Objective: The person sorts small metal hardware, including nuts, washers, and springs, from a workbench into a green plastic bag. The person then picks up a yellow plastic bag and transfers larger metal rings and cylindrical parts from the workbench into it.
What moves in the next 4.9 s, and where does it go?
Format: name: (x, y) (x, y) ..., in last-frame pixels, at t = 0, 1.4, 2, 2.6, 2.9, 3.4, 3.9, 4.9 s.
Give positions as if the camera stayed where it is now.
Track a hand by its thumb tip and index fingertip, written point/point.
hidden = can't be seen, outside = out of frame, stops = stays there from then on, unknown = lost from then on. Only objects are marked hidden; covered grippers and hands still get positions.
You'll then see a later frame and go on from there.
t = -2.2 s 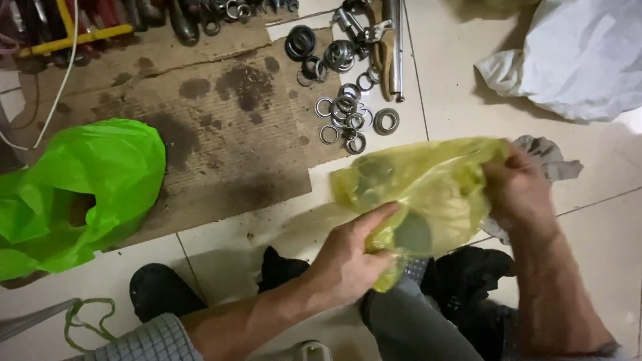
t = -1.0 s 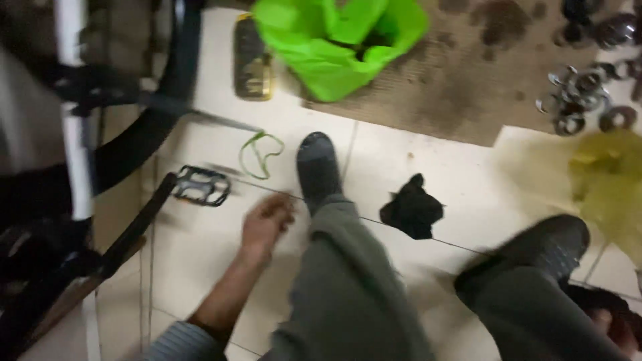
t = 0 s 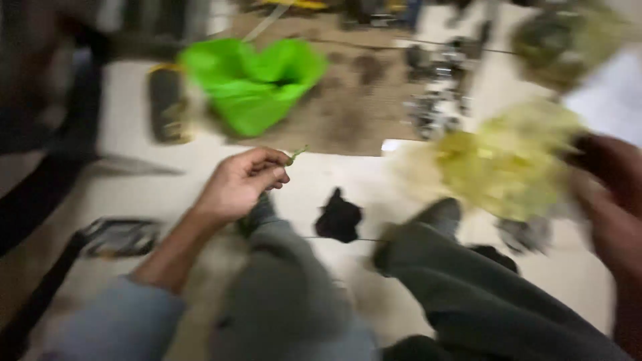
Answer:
yellow plastic bag: (512, 165) (524, 181) (537, 180) (508, 200) (502, 192) (502, 185) (532, 206) (451, 178)
green string: (294, 157) (435, 192) (425, 202) (416, 212) (412, 217) (418, 206) (440, 159) (380, 202)
left hand: (280, 175)/(288, 164) (483, 203)/(448, 182) (528, 155)/(485, 152) (468, 175)/(461, 173) (471, 177)/(464, 175) (481, 165)/(475, 168) (499, 189)/(494, 186) (410, 155)/(404, 158)
right hand: (550, 181)/(562, 129) (533, 184)/(526, 157) (523, 179)/(512, 158) (493, 181)/(482, 168) (491, 181)/(480, 169) (489, 182)/(480, 174) (510, 157)/(502, 150) (584, 139)/(560, 133)

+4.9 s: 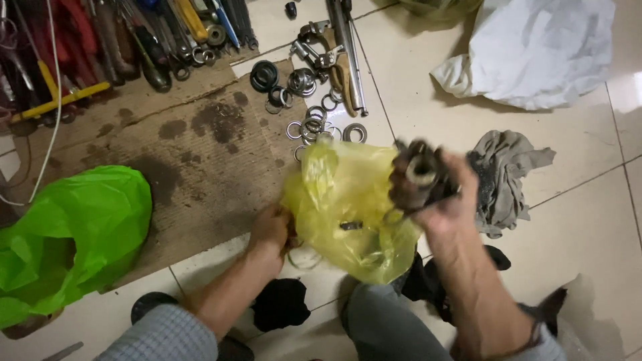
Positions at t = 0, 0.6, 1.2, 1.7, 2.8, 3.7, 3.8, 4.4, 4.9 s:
yellow plastic bag: (349, 211) (335, 225) (338, 209) (383, 205) (433, 188) stops
green string: (296, 259) (285, 299) (265, 257) (244, 255) (283, 204) (289, 218) (294, 226) (297, 237) (265, 274)
metal bracket with holes: (421, 186) (320, 128) (325, 152) stops
left hand: (288, 212)/(291, 210) (282, 260)/(291, 255) (257, 243)/(263, 235) (329, 242)/(317, 225) (277, 207)/(285, 194) (286, 223)/(290, 219) (292, 232)/(297, 228) (304, 250)/(306, 248) (310, 315)/(311, 323)
right hand: (443, 149)/(417, 147) (315, 114)/(318, 104) (353, 241)/(340, 230) (393, 215)/(393, 203) (330, 180)/(332, 161) (329, 184)/(334, 172) (330, 185)/(334, 172) (329, 186)/(332, 181) (329, 188)/(331, 184)

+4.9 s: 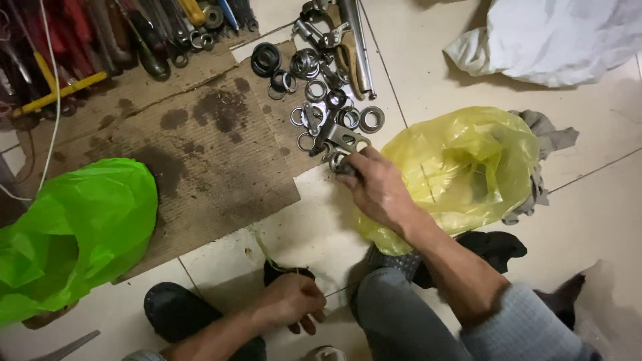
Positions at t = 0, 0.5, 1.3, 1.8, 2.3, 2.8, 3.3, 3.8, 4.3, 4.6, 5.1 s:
yellow plastic bag: (453, 175) (453, 175) (444, 176) (446, 178) (449, 178) (451, 179) (448, 180) (431, 189) (438, 181) (438, 185) (439, 172)
green string: (276, 263) (314, 265) (283, 252) (264, 243) stops
metal bracket with holes: (346, 138) (346, 138) (346, 138) (333, 137) (325, 136) (327, 136) (332, 134) (410, 147) (414, 187) (417, 176) (404, 160)
dark cylindrical metal cup: (342, 163) (397, 163) (411, 168) hidden hidden hidden hidden hidden hidden hidden hidden
left hand: (322, 303)/(324, 310) (316, 283)/(323, 285) (372, 258)/(341, 228) (363, 264)/(365, 255) (357, 263)/(360, 257) (356, 262)/(358, 258) (354, 260)/(355, 257) (355, 255)/(358, 249) (359, 256)/(364, 251) (364, 259)/(370, 250) (364, 265)/(368, 259)
right hand: (340, 174)/(341, 170) (405, 182)/(409, 169) (424, 185)/(425, 159) (313, 167)/(323, 94) (349, 143)/(347, 104) (339, 144)/(329, 122) (333, 141)/(329, 122) (433, 144)/(420, 114) (401, 188)/(394, 167) (421, 181)/(419, 170) (295, 163)/(300, 104)

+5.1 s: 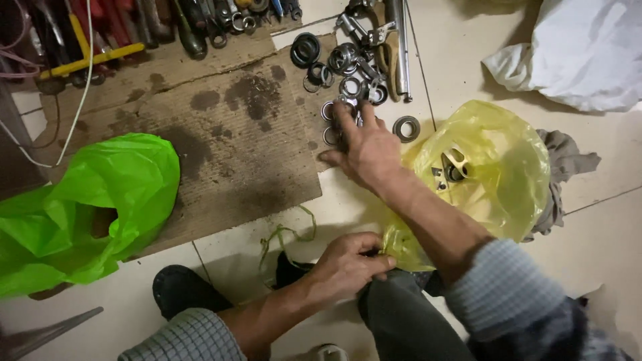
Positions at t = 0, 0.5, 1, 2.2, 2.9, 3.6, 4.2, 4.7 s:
yellow plastic bag: (473, 183) (475, 182) (474, 184) (461, 187) (466, 191) (466, 188) stops
small flat metal plate: (343, 115) (344, 115) (344, 119) (448, 167) hidden hidden hidden hidden
bunch of thin silver washers: (362, 124) (362, 124) (362, 124) (362, 124) (362, 128) (364, 130) (352, 136) (367, 137)
left hand: (389, 267)/(391, 262) (383, 263)/(385, 260) (380, 262)/(382, 261) (379, 260)/(382, 254) (377, 260)/(379, 254) (374, 259)/(378, 255) (373, 257)/(377, 252) (378, 252)/(372, 246)
right hand: (325, 158)/(336, 100) (346, 138)/(331, 112) (346, 144)/(336, 131) (453, 176)/(450, 163) (364, 137)/(385, 115) (373, 134)/(374, 112) (375, 133)/(344, 111) (374, 149)/(367, 129)

